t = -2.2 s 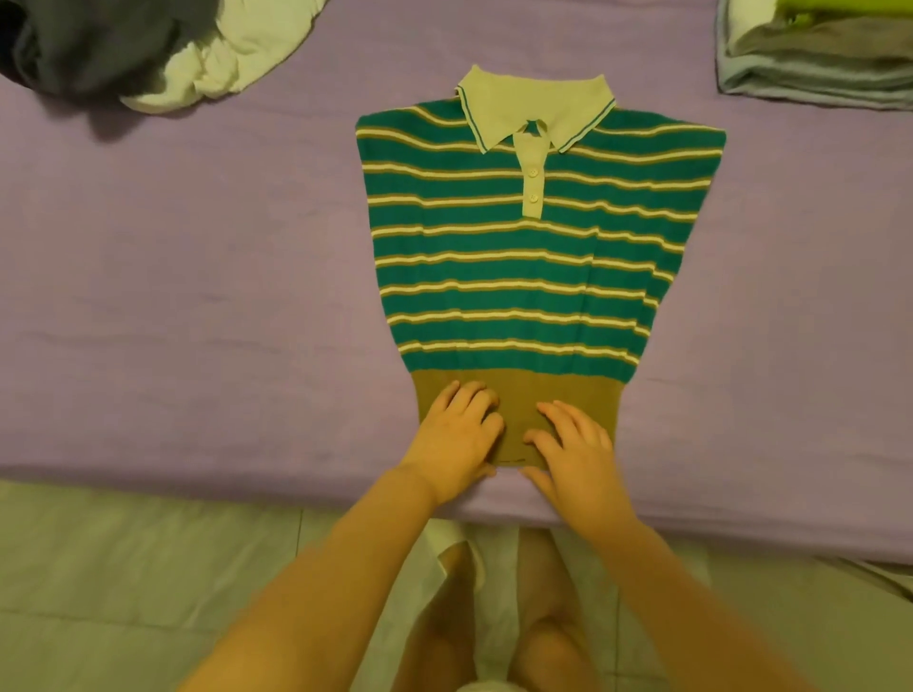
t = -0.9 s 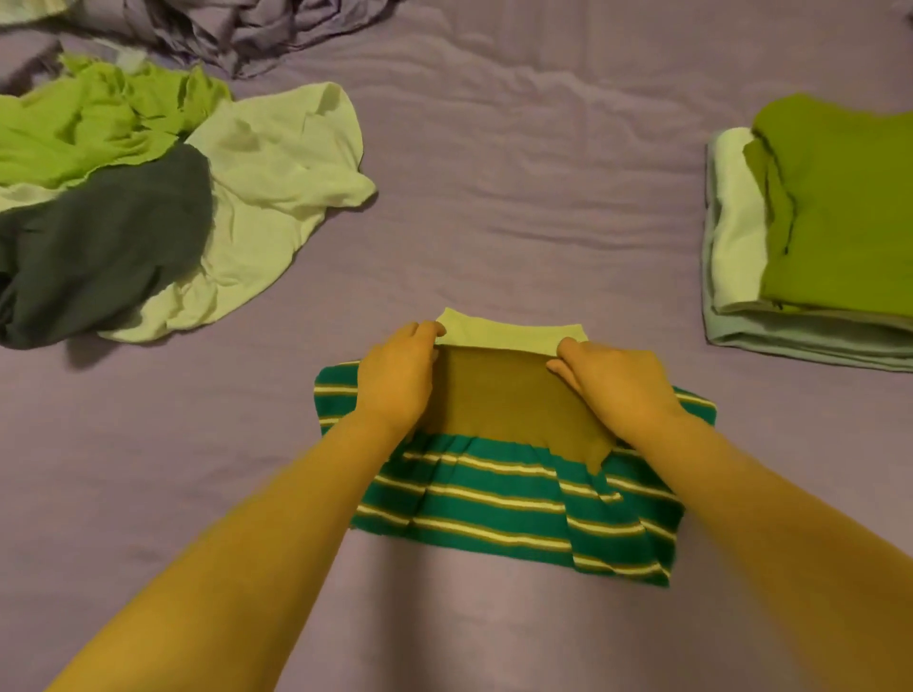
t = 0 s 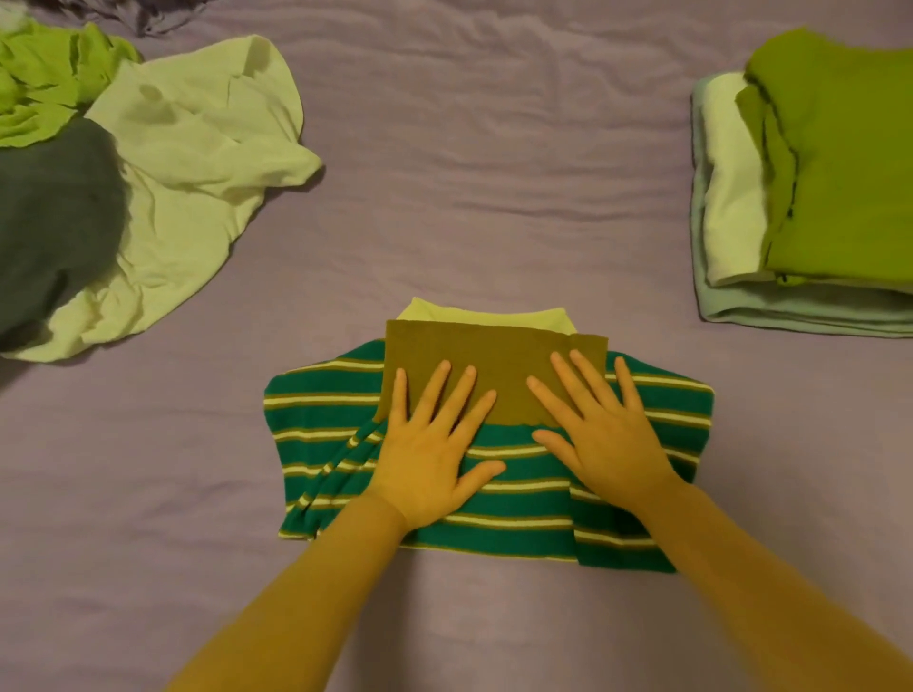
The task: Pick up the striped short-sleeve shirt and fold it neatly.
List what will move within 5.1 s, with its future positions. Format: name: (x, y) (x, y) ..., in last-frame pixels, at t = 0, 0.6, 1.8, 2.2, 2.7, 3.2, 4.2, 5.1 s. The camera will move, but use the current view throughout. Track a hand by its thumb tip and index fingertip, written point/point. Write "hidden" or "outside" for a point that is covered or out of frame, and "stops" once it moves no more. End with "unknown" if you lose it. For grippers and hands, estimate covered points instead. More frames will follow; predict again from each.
green striped polo shirt: (496, 442) (478, 434) (368, 457) (385, 446) (398, 442) (647, 290) outside (900, 152)
left hand: (500, 459)/(486, 394) (674, 584)/(658, 559) (283, 531)/(296, 473) (345, 407)/(259, 402) (335, 377)/(338, 381) (520, 167)/(524, 212) (830, 92)/(799, 118) (901, 158)/(848, 76)
right hand: (537, 424)/(538, 382) (642, 414)/(619, 369) (280, 351)/(311, 342) (442, 401)/(474, 367) (454, 389)/(465, 393) (781, 207)/(760, 224) outside outside

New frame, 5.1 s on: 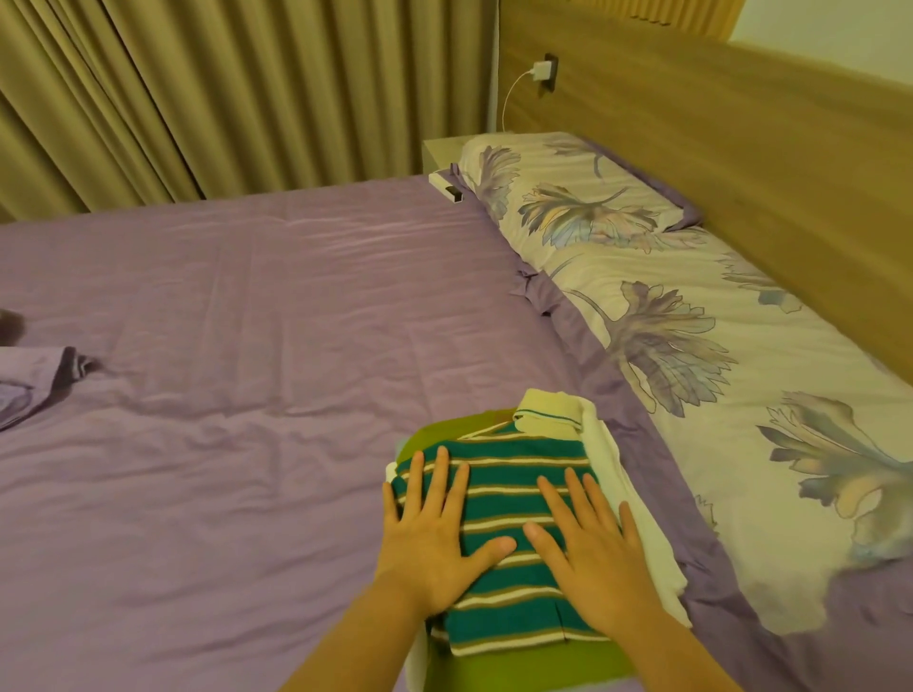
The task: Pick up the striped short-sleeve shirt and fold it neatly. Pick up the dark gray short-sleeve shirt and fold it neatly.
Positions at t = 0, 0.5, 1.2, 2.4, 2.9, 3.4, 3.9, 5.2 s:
green striped polo shirt: (514, 525) (548, 540) stops
left hand: (510, 538)/(464, 454) (432, 565)/(414, 492) unknown
right hand: (537, 524)/(546, 470) (501, 563)/(520, 498) unknown

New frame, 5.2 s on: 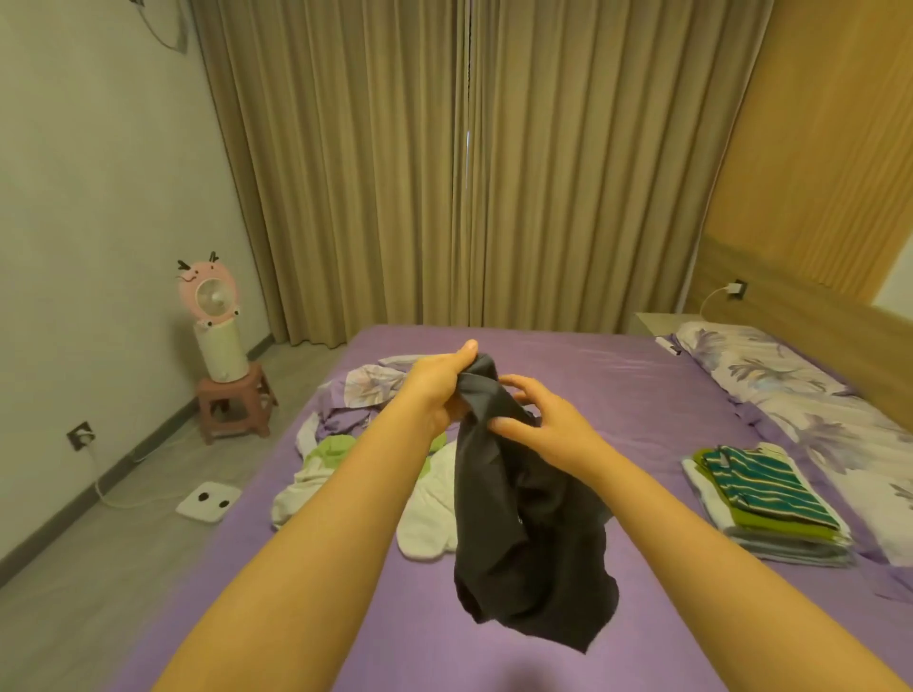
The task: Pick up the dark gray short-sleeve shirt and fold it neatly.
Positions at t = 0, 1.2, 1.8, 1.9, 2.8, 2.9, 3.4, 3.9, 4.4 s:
dark gray short-sleeve shirt: (528, 521) (765, 605) (802, 541) (799, 538) (667, 491) (666, 487) (684, 474) (708, 465) (720, 445)
left hand: (477, 344)/(486, 363) (851, 461)/(835, 456) (736, 503)/(737, 503) (735, 465)/(735, 469) (636, 374)/(627, 384) (635, 371)/(628, 379) (666, 352)/(658, 358) (682, 366)/(674, 370) (693, 345)/(692, 355)
right hand: (489, 414)/(493, 384) (836, 476)/(801, 419) (887, 437)/(909, 434) (876, 454)/(896, 444) (757, 438)/(728, 424) (764, 438)/(737, 433) (767, 433)/(755, 434) (798, 364)/(790, 390) (798, 365)/(799, 380)

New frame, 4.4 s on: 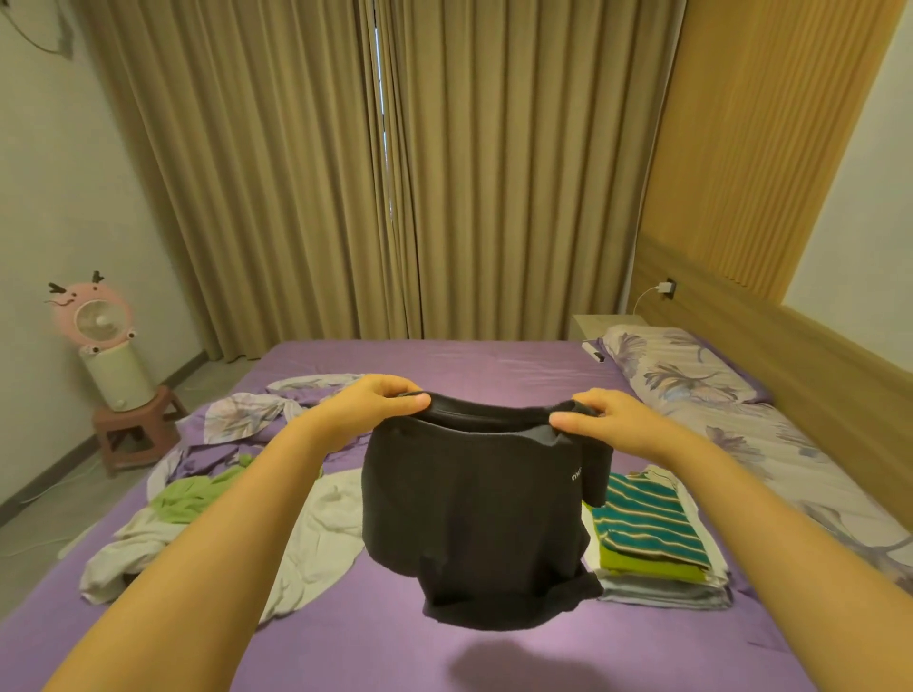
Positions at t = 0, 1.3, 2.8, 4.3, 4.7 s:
dark gray short-sleeve shirt: (488, 511) (485, 532) (458, 519) outside (460, 664)
left hand: (428, 395)/(433, 406) (403, 409)/(410, 398) (372, 356)/(385, 360) (410, 583)/(409, 583) (406, 561)/(398, 558)
right hand: (549, 418)/(562, 433) (542, 428)/(551, 429) (538, 409)/(571, 407) (531, 586)/(525, 589) (509, 564)/(507, 560)

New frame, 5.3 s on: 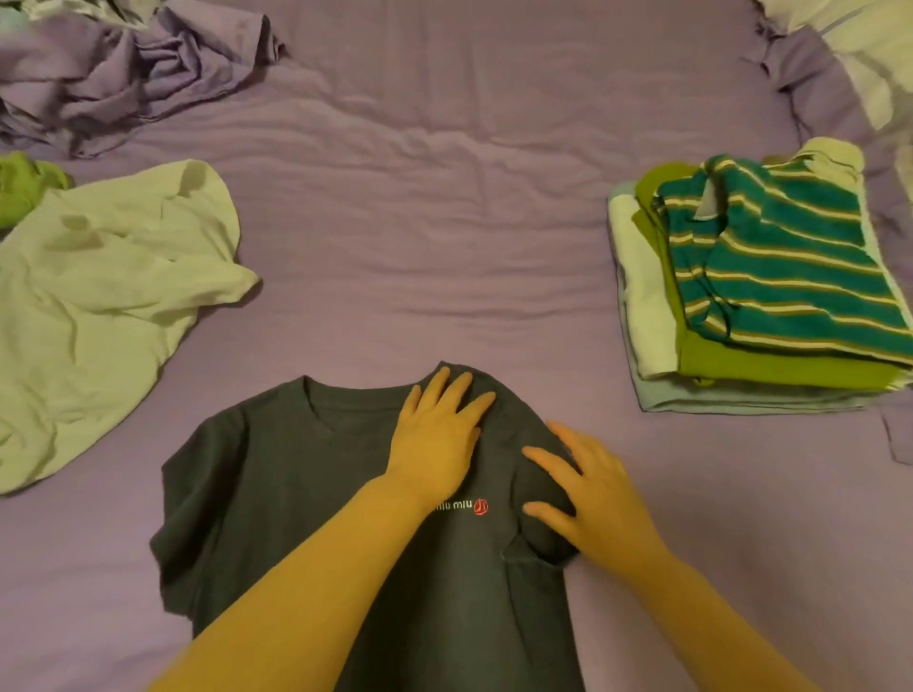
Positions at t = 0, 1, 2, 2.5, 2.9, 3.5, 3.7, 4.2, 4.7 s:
dark gray short-sleeve shirt: (378, 556) (385, 553) (387, 554) (384, 554) (390, 562) (382, 570) (351, 581) (342, 582) (337, 577)
left hand: (478, 421)/(490, 382) (547, 405)/(513, 347) (576, 469)/(550, 400) (579, 492)/(555, 400) (578, 516)/(550, 402) (313, 567)/(329, 508) (159, 500)/(151, 459) (155, 438)/(136, 456) (138, 511)/(110, 459)
right hand: (529, 508)/(529, 455) (569, 492)/(574, 512) (598, 445)/(601, 419) (614, 434)/(603, 392) (589, 459)/(571, 420) (389, 477)/(403, 424) (236, 485)/(239, 423) (229, 495)/(248, 431) (185, 489)/(220, 411)

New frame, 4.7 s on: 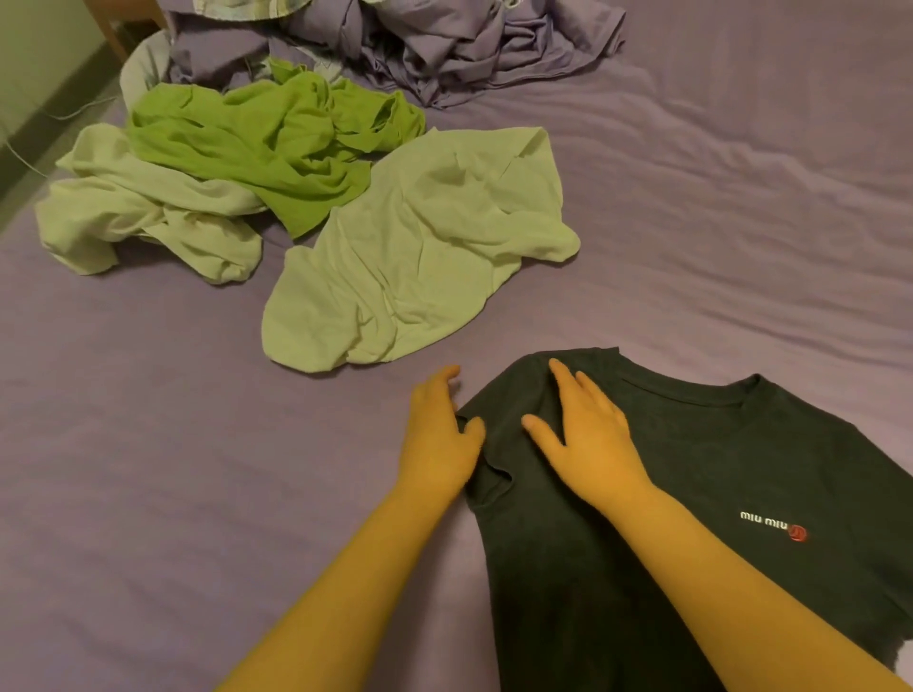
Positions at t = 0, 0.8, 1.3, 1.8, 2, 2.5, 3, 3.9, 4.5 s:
dark gray short-sleeve shirt: (678, 542) (671, 529) (670, 547) (702, 633) (682, 622) (703, 651) (718, 683) outside outside
left hand: (478, 417)/(459, 366) (488, 401)/(481, 407) (540, 443)/(537, 401) (541, 515)/(564, 453) outside/(659, 639) outside outside outside outside
right hand: (521, 413)/(552, 355) (541, 419)/(545, 366) (530, 410)/(552, 358) (599, 633)/(617, 559) outside/(687, 629) outside outside outside outside

